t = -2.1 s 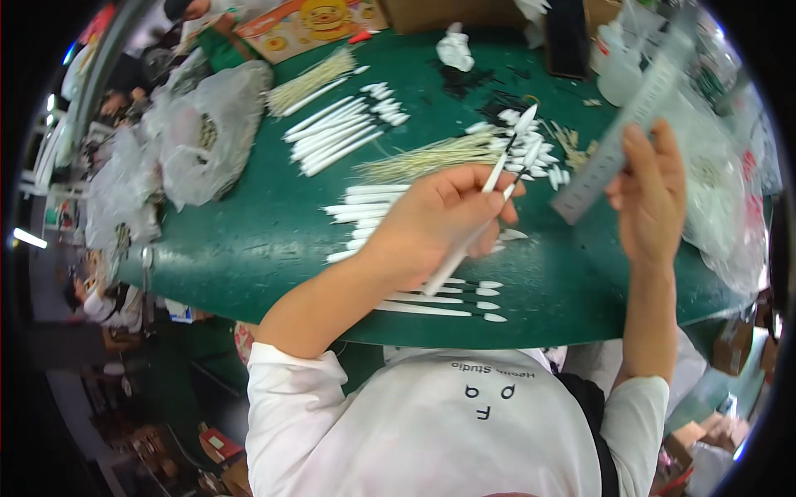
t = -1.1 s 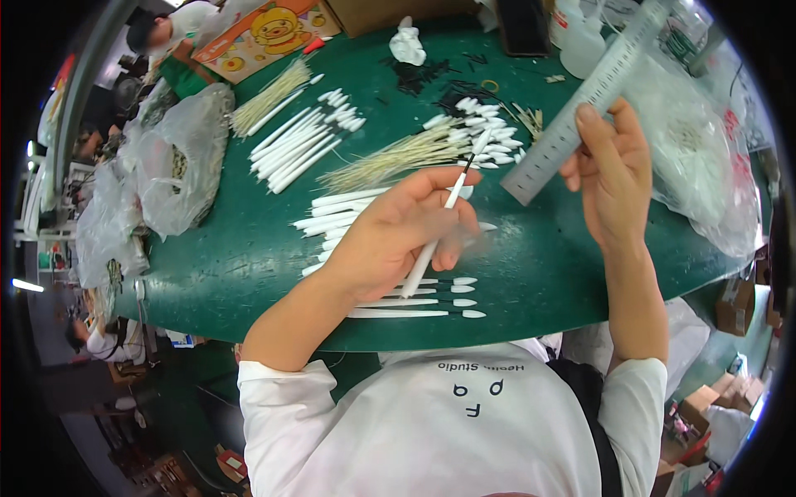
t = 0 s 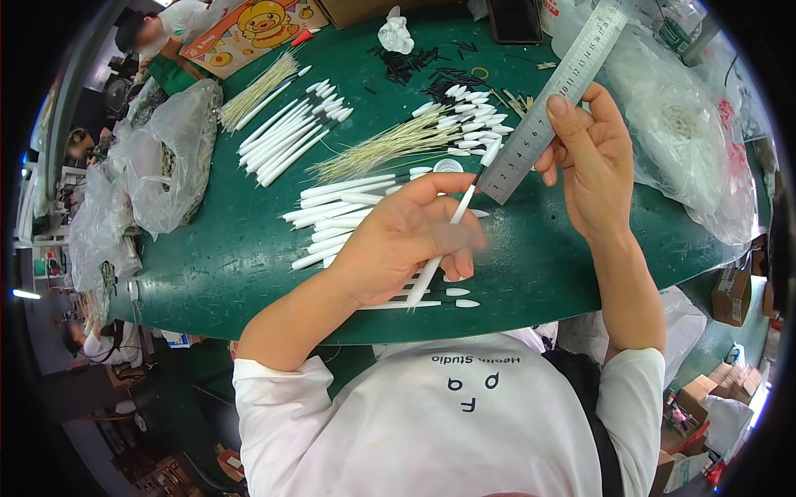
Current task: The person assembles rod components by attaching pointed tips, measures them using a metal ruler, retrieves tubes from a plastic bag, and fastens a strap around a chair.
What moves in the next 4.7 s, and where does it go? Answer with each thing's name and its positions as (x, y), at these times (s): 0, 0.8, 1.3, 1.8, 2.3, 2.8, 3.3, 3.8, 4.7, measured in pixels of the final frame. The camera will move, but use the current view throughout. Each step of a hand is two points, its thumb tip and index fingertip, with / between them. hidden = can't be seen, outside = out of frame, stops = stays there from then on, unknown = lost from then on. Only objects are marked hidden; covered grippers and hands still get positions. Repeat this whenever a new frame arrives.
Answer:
metal ruler: (555, 106) (576, 107) (576, 115) (572, 116) (570, 114) (597, 98) (573, 101) (567, 108) (639, 102)
white rod with pointed tip: (455, 220) (305, 122) hidden hidden hidden hidden hidden hidden hidden
white rod with pointed tip: hidden hidden hidden (409, 182) (417, 205) (404, 195) (422, 212) (423, 222) (415, 213)
white rod with pointed tip: (412, 215) (412, 215) (412, 215) (412, 215) (419, 220) (425, 226) (457, 225) (460, 229) (451, 225)
left hand: (464, 235)/(474, 186) (307, 124)/(305, 114) (418, 209)/(423, 199) (400, 200)/(403, 183) (405, 218)/(405, 205) (439, 201)/(456, 179) (454, 233)/(469, 180) (462, 236)/(476, 182) (450, 230)/(469, 184)
right hand: (559, 100)/(549, 93) (591, 97)/(579, 87) (593, 104)/(577, 94) (589, 106)/(572, 96) (585, 106)/(571, 95) (604, 97)/(591, 92) (579, 102)/(568, 94) (574, 104)/(562, 97) (630, 127)/(623, 125)

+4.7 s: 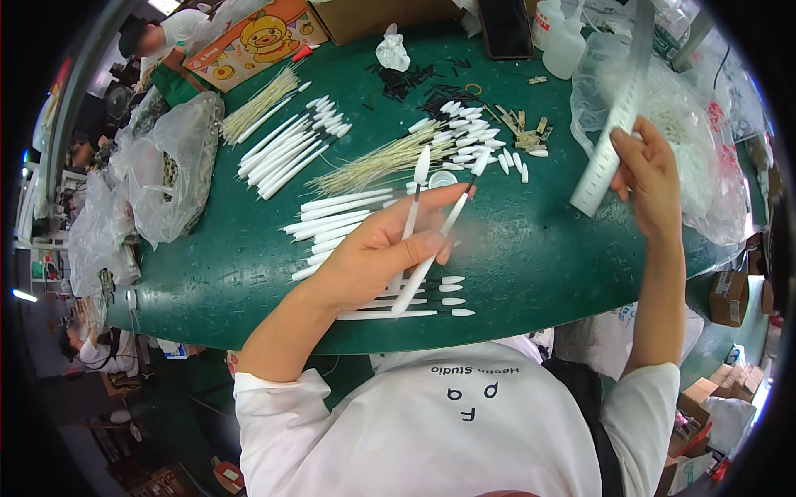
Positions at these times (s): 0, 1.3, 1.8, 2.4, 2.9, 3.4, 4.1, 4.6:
metal ruler: (626, 109) (630, 135) stops
white rod with pointed tip: (409, 224) (412, 183) (420, 190) (419, 192) stops
white rod with pointed tip: (443, 234) (432, 211) (442, 219) (444, 221) (440, 231) (437, 235) stops
left hand: (443, 238)/(461, 195) (449, 157)/(476, 165) (461, 166)/(486, 163) (460, 171)/(480, 191) (450, 159)/(480, 179) (461, 175)/(480, 193) (470, 183)/(482, 200) (464, 180)/(480, 199)
right hand: (616, 134)/(610, 133) (480, 141)/(462, 150) (493, 149)/(470, 164) (496, 149)/(475, 165) (491, 142)/(472, 155) (485, 148)/(465, 168) (495, 148)/(473, 170) (494, 149)/(471, 171)

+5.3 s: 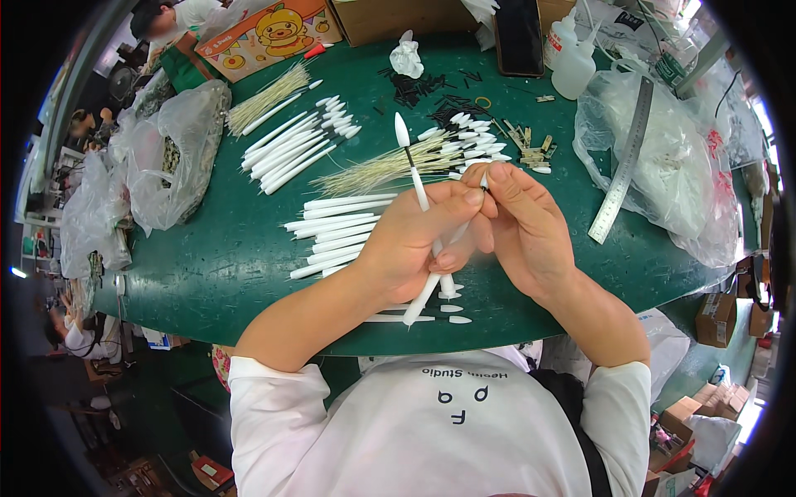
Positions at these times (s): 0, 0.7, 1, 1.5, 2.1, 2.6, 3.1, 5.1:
white rod with pointed tip: (424, 204) (401, 201) (334, 181) (269, 110) (285, 96) (372, 168) (388, 201) (434, 238)
white rod with pointed tip: (448, 246) (443, 231) (374, 215) (277, 130) stops
left hand: (474, 192)/(487, 213) (450, 189)/(476, 177) (385, 168)/(392, 162) (287, 118)/(285, 117) (294, 97)/(292, 92) (394, 148)/(412, 147) (398, 191)/(418, 177) (442, 215)/(465, 200)
right hand: (504, 166)/(478, 182) (538, 149)/(488, 165) (545, 153)/(500, 165) (543, 152)/(501, 164) (534, 152)/(497, 164) (510, 163)/(493, 160) (639, 153)/(641, 178) unknown

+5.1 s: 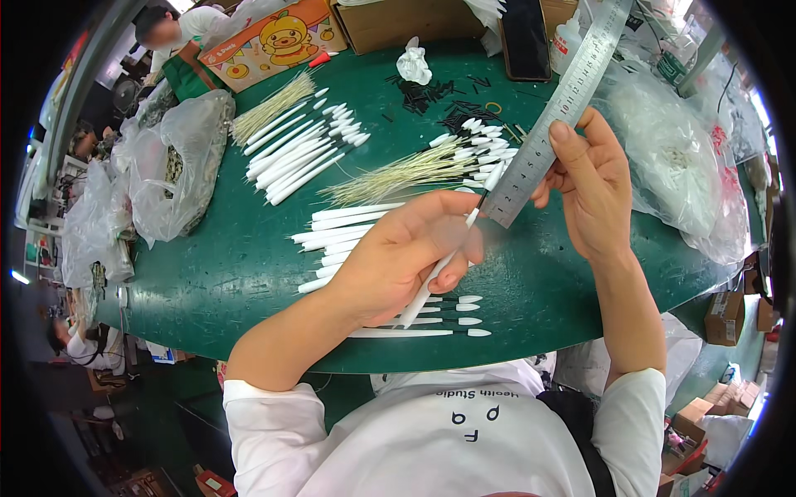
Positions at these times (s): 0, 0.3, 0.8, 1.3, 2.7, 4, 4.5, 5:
metal ruler: hidden (564, 112) (565, 112) (613, 102) (624, 154) stops
white rod with pointed tip: (453, 246) (452, 245) (452, 246) (445, 242) (432, 254) (437, 254) (426, 245) (420, 230)
left hand: (462, 222)/(484, 205) (462, 225)/(484, 209) (463, 225)/(485, 209) (456, 213)/(477, 199) (455, 203)/(471, 225) unknown

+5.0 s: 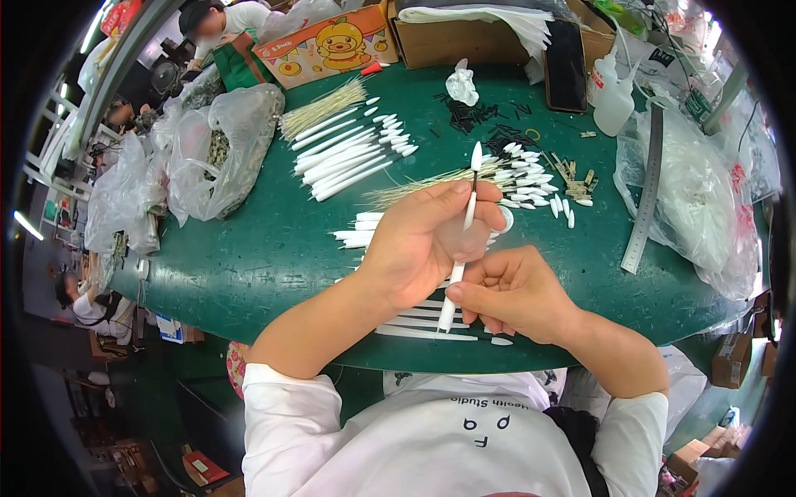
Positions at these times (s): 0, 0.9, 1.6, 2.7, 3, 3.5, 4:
white rod with pointed tip: (463, 239) (475, 230) (328, 118) hidden hidden hidden hidden
left hand: (458, 181)/(491, 193) (482, 239)/(474, 238) (320, 121)/(322, 115) (386, 221)/(394, 200) (420, 315)/(427, 304) (434, 325)/(442, 317) (437, 321)/(438, 316)
right hand: (452, 293)/(462, 308) (464, 275)/(469, 288) (480, 284)/(479, 285) (565, 170)/(549, 175) (552, 169)/(549, 188) (608, 166)/(609, 169) (643, 221)/(650, 244)

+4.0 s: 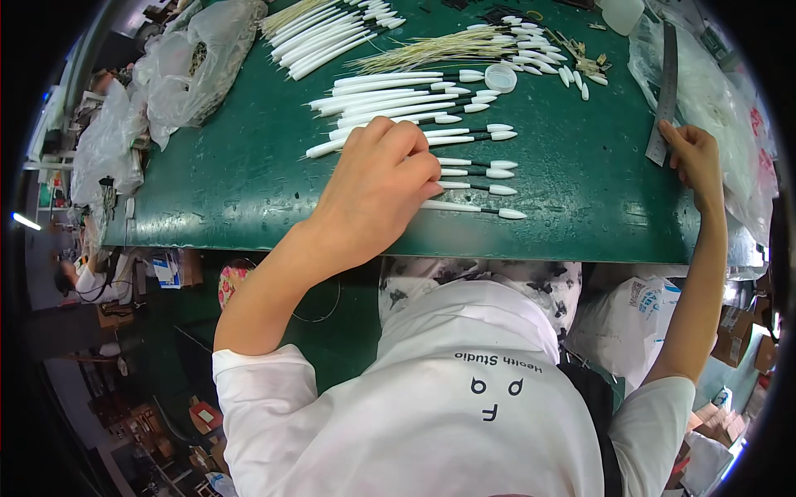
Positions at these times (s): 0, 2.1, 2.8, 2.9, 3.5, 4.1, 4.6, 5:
metal ruler: (668, 93) hidden (578, 14) (574, 14) (578, 15) (583, 17) (587, 17) (590, 16)
white rod with pointed tip: (443, 185) (473, 147) (474, 151) stops
left hand: (428, 192)/(429, 181) (483, 126)/(510, 98) (489, 131)/(512, 112) (487, 133)/(514, 112) (488, 136)/(513, 112) (492, 142)/(516, 117) stops

